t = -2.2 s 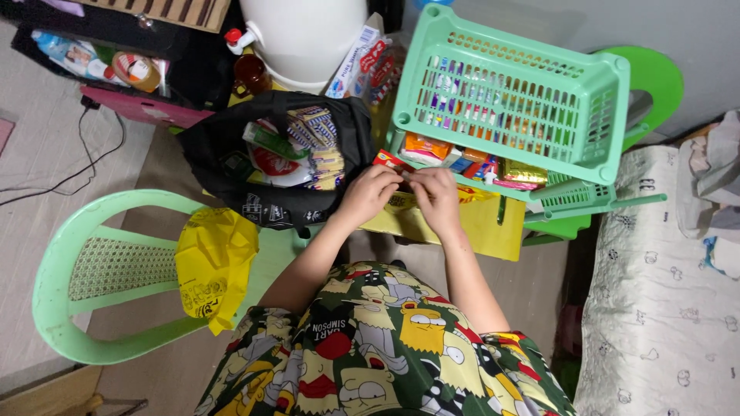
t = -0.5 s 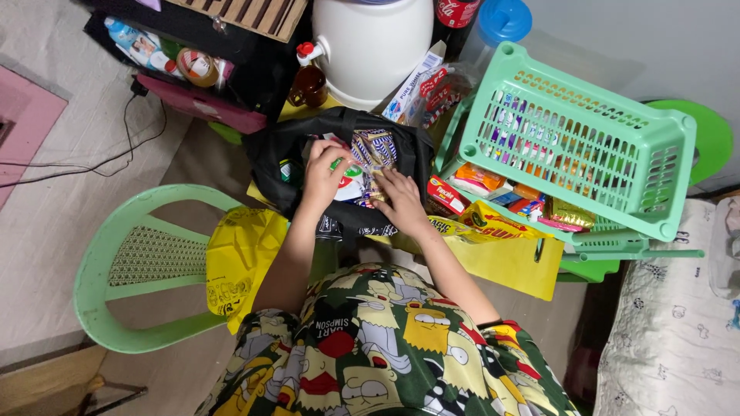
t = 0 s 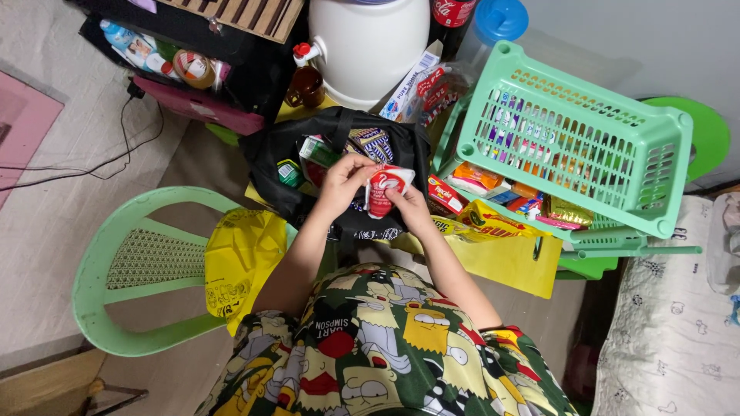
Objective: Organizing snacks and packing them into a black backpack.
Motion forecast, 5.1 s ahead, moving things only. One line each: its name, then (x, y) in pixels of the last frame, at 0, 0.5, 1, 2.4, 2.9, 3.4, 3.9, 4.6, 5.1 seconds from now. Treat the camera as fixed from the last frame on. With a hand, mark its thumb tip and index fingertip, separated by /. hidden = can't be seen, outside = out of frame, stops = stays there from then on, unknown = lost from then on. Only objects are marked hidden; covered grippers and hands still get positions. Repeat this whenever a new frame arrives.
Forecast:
small red and white swan pouch: (386, 191) (398, 180) (399, 179) (493, 228) (562, 241) (591, 249) (573, 224) (556, 220) (554, 216)
green and white swan pouch: (318, 155) (318, 155) (323, 151) (478, 223) (541, 246) (574, 256) (557, 235) (533, 227) (535, 228)
left hand: (370, 169)/(372, 166) (354, 183)/(358, 178) (352, 181)/(352, 180) (478, 196)/(477, 194) (550, 219)/(552, 206) (577, 234)/(574, 230) (546, 237)/(544, 233) (518, 258)/(528, 242) (524, 258)/(529, 236)
right hand: (388, 192)/(384, 182) (401, 180)/(396, 176) (403, 179)/(397, 174) (511, 221)/(503, 207) (564, 237)/(554, 228) (585, 247)/(580, 244) (575, 228)/(572, 224) (550, 223)/(557, 213) (543, 224)/(546, 215)

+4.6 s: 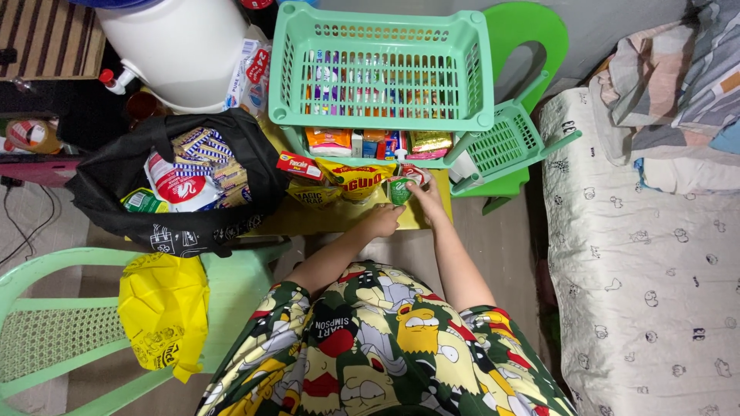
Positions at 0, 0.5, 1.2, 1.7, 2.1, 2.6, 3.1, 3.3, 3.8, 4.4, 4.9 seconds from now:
large red and white swan pouch: (182, 184) (182, 184) (182, 184) (182, 184) (182, 184) (198, 187) (218, 200) (220, 201) (194, 191) (235, 206) (285, 207)
left hand: (398, 225)/(405, 205) (402, 223)/(403, 199) (402, 218)/(401, 197) (399, 202)/(401, 187) (338, 191)/(339, 183) (191, 211)/(184, 206) (188, 241)/(170, 219) (183, 233)/(178, 227) (134, 207)/(133, 205) (153, 203)/(149, 201) (218, 197)/(219, 192)
right hand: (409, 182)/(418, 168) (405, 184)/(411, 174) (406, 184)/(418, 169) (423, 187)/(427, 181) (352, 188)/(350, 185) (245, 208)/(242, 206) (216, 233)/(206, 216) (220, 228)/(213, 214) (223, 225)/(217, 212) (205, 240)/(205, 198) (256, 231)/(259, 204)

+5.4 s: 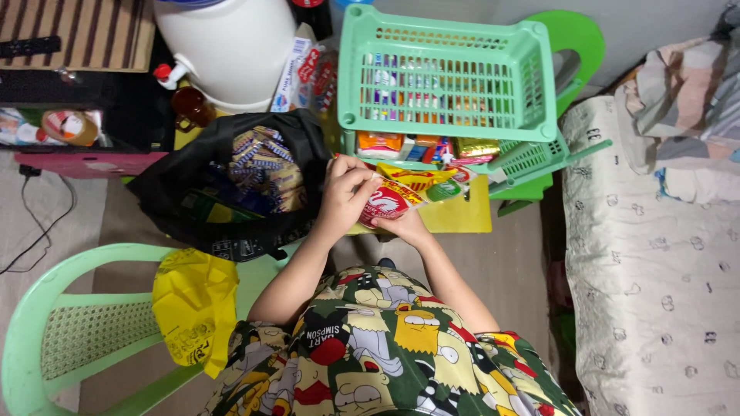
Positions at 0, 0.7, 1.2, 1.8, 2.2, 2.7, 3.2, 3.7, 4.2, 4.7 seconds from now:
large red and white swan pouch: (387, 201) (441, 206) (437, 197) (444, 194) (457, 195) stops
green and yellow seasoning pouch: (220, 210) (220, 210) (220, 210) (220, 210) (220, 210) (220, 210) (235, 220) (231, 220) (216, 217) (230, 201)
left hand: (377, 181)/(373, 177) (442, 192)/(438, 188) (435, 183)/(435, 179) (431, 191)/(433, 181) (380, 178)/(383, 170) (260, 184)/(259, 179) (251, 237)/(229, 204) (263, 238)/(258, 220) (254, 219)/(248, 218) (204, 185)/(201, 186)
right hand: (373, 222)/(377, 196) (432, 217)/(438, 200) (431, 207)/(442, 193) (421, 205)/(418, 213) (370, 207)/(370, 190) (293, 216)/(281, 192) (274, 230)/(274, 222) (284, 239)/(267, 214) (285, 244)/(259, 207) (262, 219)/(264, 196)

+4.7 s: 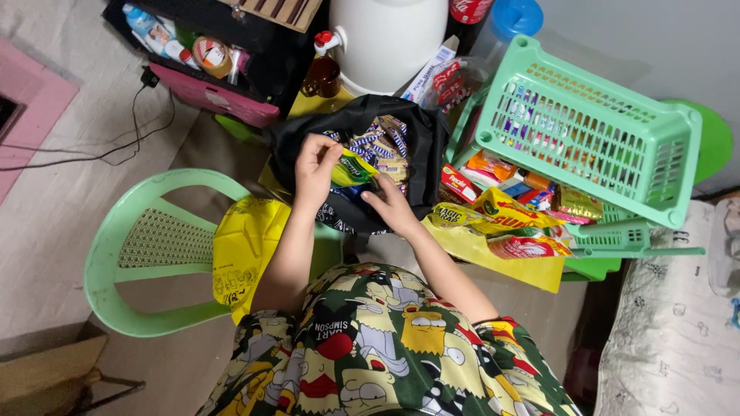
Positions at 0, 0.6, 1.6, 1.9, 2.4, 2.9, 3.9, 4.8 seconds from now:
green and yellow seasoning pouch: (351, 170) (432, 185) (526, 193) (534, 229) (518, 225) (488, 231) (507, 247) (507, 247)
left hand: (339, 147)/(336, 147) (429, 147)/(426, 146) (536, 217)/(531, 209) (551, 222)/(544, 219) (516, 219)/(511, 213) (484, 222)/(481, 218) (471, 201)/(472, 197) (335, 183)/(328, 161)
right hand: (362, 196)/(369, 176) (420, 197)/(421, 192) (493, 224)/(517, 203) (536, 229)/(535, 213) (516, 237)/(514, 232) (498, 234)/(504, 229) (478, 204)/(479, 195) (397, 192)/(398, 175)

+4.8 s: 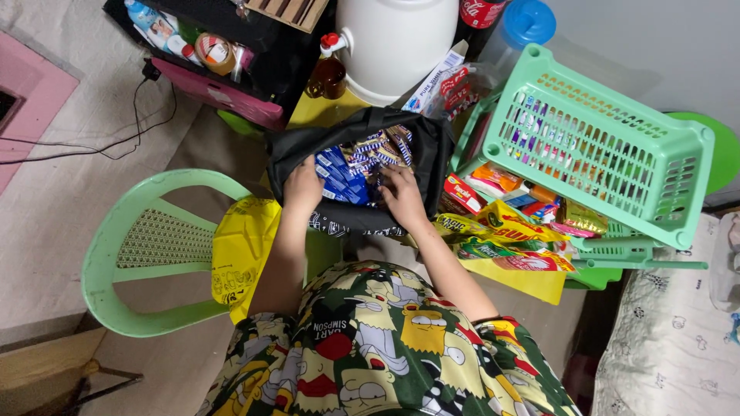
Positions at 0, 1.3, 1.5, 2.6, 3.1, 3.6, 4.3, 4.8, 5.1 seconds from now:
bunch of SkyFlakes cracker packets: (383, 156) (394, 170) (395, 170) (403, 173) (404, 168) (412, 182) stops
SkyFlakes cracker packet: hidden hidden hidden (356, 142) (356, 142) (360, 147) (367, 160) (396, 155) (415, 171)
left hand: (319, 177)/(313, 154) (373, 165)/(390, 146) (373, 167)/(387, 144) (393, 197)/(404, 171) (406, 193)/(409, 181) (372, 161)/(369, 145) (355, 154)/(357, 143) (372, 171)/(381, 154) (395, 192)/(411, 183)
right hand: (381, 189)/(383, 172) (408, 185)/(419, 159) (406, 184)/(417, 160) (433, 157)/(401, 157) (427, 165)/(406, 162) (423, 172)/(420, 163) (424, 172)/(420, 162) (426, 171)/(420, 162) (431, 173)/(423, 165)

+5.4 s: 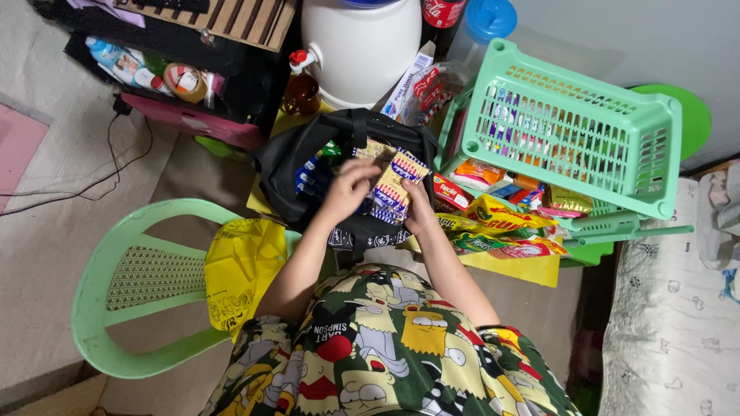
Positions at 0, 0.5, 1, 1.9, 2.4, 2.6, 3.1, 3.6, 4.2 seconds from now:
bunch of SkyFlakes cracker packets: (398, 186) (398, 185) (395, 187) (483, 186) (550, 159) (552, 147) (558, 138) (561, 138) (564, 140)
SkyFlakes cracker packet: (401, 178) (403, 176) (398, 179) (502, 175) (572, 147) (573, 135) (576, 129) stops
SkyFlakes cracker packet: (371, 153) (371, 157) (358, 180) (467, 162) (538, 137) (537, 123) (509, 98) (509, 99) (526, 70)
left hand: (366, 182)/(378, 171) (363, 164)/(362, 158) (343, 200)/(348, 185) (448, 171)/(453, 145) (528, 147)/(530, 94) (530, 133)/(530, 82) (504, 88)/(505, 77) (494, 106)/(512, 91) (516, 83)/(522, 78)
right hand: (405, 179)/(402, 171) (408, 179)/(404, 173) (403, 181)/(400, 172) (495, 180)/(489, 163) (561, 151)/(557, 137) (567, 140)/(561, 131) (575, 130)/(566, 129) (577, 130)/(570, 128) (580, 134)/(577, 129)

